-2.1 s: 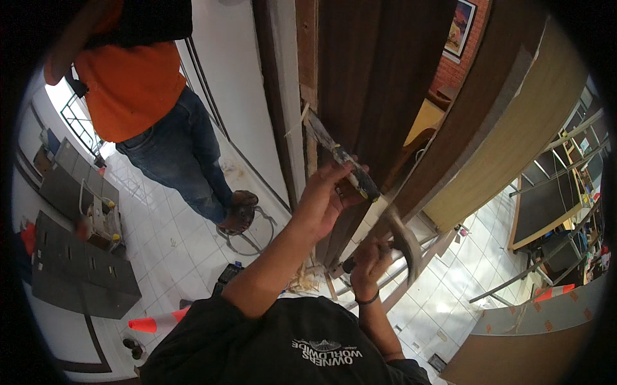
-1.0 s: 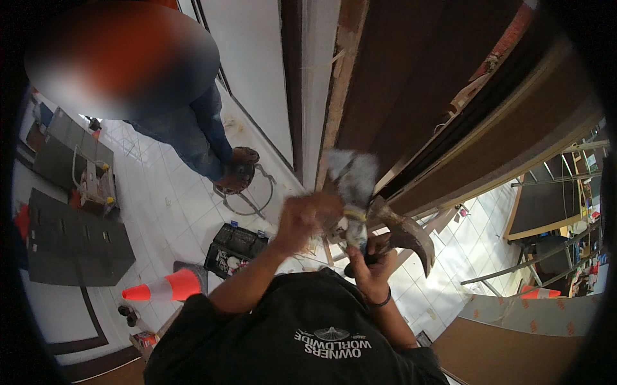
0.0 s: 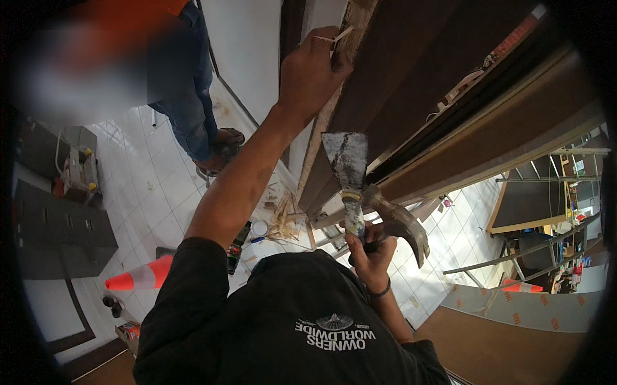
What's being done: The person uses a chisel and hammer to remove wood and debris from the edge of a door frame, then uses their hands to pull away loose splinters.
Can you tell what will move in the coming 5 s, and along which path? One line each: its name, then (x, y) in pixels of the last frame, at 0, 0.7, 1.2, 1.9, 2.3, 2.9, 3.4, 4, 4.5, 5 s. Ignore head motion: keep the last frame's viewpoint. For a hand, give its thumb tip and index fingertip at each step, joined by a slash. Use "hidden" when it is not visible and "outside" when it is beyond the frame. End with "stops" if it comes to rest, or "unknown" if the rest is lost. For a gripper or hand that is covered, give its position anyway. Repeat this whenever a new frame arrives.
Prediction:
paint-stained putty knife with black and yellow handle: (351, 191) (350, 201) (350, 207) (346, 212) (349, 205) (322, 220) (307, 253) (310, 258) (363, 227) (359, 212)
claw hammer with black grip: (388, 227) (392, 225) (391, 229) (385, 231) (388, 223) (363, 238) (333, 276) (338, 285) (397, 242) (380, 218)
thin pale wood splinter: (336, 38) (334, 38) (335, 46) (332, 37) (347, 47) (350, 33) (245, 222) hidden hidden hidden
left hand: (344, 58)/(337, 36) (338, 53)/(332, 35) (348, 56)/(345, 24) (328, 51)/(333, 24) (310, 16)/outside (348, 36)/(326, 40) (254, 204)/(253, 208) (280, 196)/(277, 188) (348, 80)/(343, 76) (338, 83)/(333, 77)
right hand: (348, 237)/(365, 242) (355, 245)/(369, 242) (357, 248)/(368, 246) (361, 250)/(375, 247) (361, 245)/(379, 240) (335, 259)/(346, 253) (313, 283)/(323, 285) (308, 295)/(322, 293) (364, 258)/(370, 256) (367, 239)/(368, 237)

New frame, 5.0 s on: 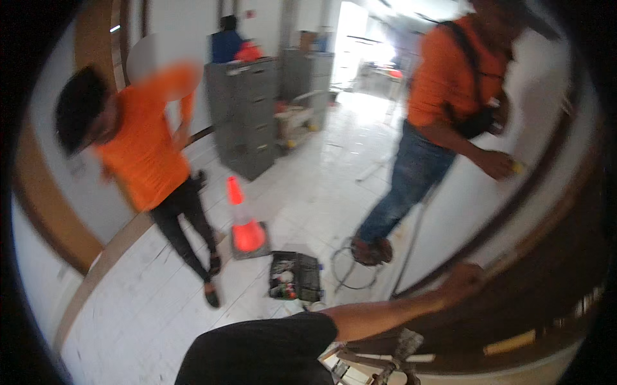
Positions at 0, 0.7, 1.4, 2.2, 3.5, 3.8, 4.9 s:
paint-stained putty knife with black and yellow handle: (397, 362) (388, 360) (419, 345) (455, 315) (460, 314) (460, 324) (452, 319)
claw hammer with black grip: (400, 378) outside outside stops
left hand: (476, 281)/(477, 276) (475, 284)/(472, 279) (410, 339)/(416, 340) (450, 320)/(449, 328) (456, 319)/(455, 328) (455, 327)/(454, 337) (446, 327)/(448, 332)
right hand: (378, 379)/(378, 381) (371, 376)/outside (384, 366)/(395, 372) (398, 381)/(391, 378) (399, 380)/(398, 378) (401, 383)/(399, 378) (396, 382)/(395, 373)

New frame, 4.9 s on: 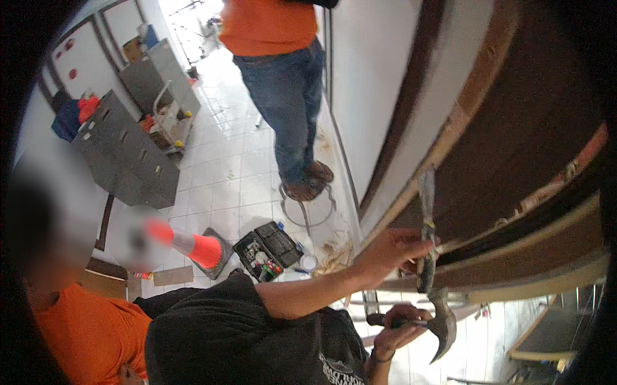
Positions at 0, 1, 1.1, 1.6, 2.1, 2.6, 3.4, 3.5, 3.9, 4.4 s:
paint-stained putty knife with black and yellow handle: (428, 229) (434, 216) (437, 218) (435, 217) (443, 226) (434, 214) (428, 215) (441, 232) (439, 244) (435, 223)
claw hammer with black grip: (422, 322) (427, 313) (427, 316) (432, 315) (434, 305) (429, 306) (421, 306) (420, 306) (425, 325) (426, 317)
left hand: (426, 245)/(433, 243) (433, 228)/(440, 231) (435, 229)/(442, 232) (433, 229)/(440, 232) (448, 232)/(448, 243) (434, 229)/(432, 243) (431, 243)/(438, 238) (436, 239)/(439, 238) (437, 258)/(441, 258) (435, 235)/(439, 237)
right hand: (411, 326)/(407, 309) (421, 316)/(407, 306) (421, 316)/(409, 306) (420, 318)/(410, 304) (428, 310)/(428, 296) (431, 297)/(441, 279) (418, 299)/(422, 280) (423, 302)/(426, 284) (411, 325)/(413, 308) (416, 318)/(420, 302)

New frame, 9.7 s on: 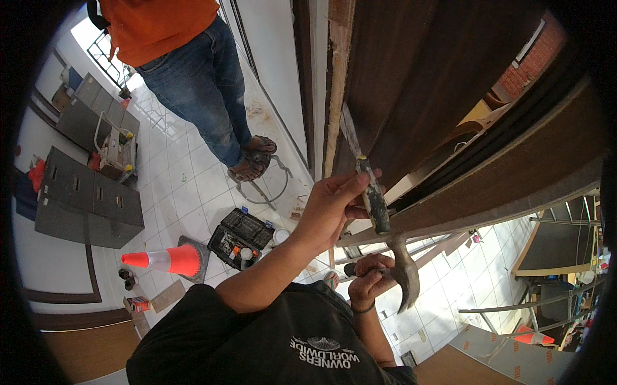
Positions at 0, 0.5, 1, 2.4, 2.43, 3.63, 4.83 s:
paint-stained putty knife with black and yellow handle: (362, 164) (363, 164) (364, 164) (365, 161) (365, 162) (391, 115) (393, 116)
claw hammer with black grip: (390, 272) (391, 269) (393, 267) (392, 271) (392, 272) (410, 271) (429, 265)
left hand: (360, 177)/(374, 180) (360, 177)/(374, 179) (360, 176)/(375, 178) (363, 175)/(376, 178) (364, 175)/(377, 178) (385, 125)/(406, 137) (386, 125)/(409, 136)
right hand: (375, 272)/(376, 256) (378, 271)/(375, 257) (380, 270)/(378, 255) (377, 274)/(377, 254) (378, 273)/(377, 255) (397, 276)/(399, 250) (411, 270)/(412, 240)

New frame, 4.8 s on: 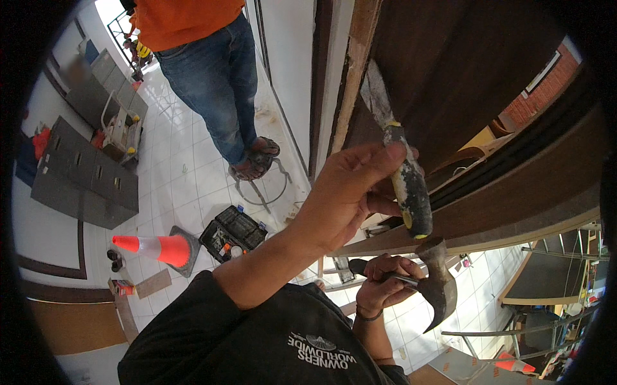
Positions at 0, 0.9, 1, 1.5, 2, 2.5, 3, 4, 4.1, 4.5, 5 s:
paint-stained putty knife with black and yellow handle: (395, 137) (285, 238) (292, 242) (319, 208) (398, 209) (387, 154) (368, 172) (384, 144) (386, 143) (390, 142) (395, 141)
claw hammer with black grip: (415, 282) (384, 282) (381, 280) (363, 274) (378, 280) (400, 298) (389, 289) (399, 291) (400, 293) (405, 293) (405, 288)
left hand: (388, 145)/(408, 157) (293, 249)/(296, 246) (298, 255)/(300, 249) (320, 235)/(332, 214) (383, 254)/(421, 220) (387, 194)/(405, 182) (367, 193)/(384, 189) (376, 155)/(401, 157) (379, 153)/(405, 158) (383, 149)/(408, 154) (388, 151)/(412, 155)
right hand: (397, 286)/(401, 257) (371, 290)/(363, 278) (357, 286)/(361, 274) (343, 286)/(340, 281) (363, 280)/(359, 274) (377, 297)/(378, 282) (365, 287)/(370, 274) (384, 292)/(363, 262) (387, 294)/(376, 262) (389, 284)/(385, 264) (388, 283)/(384, 265)

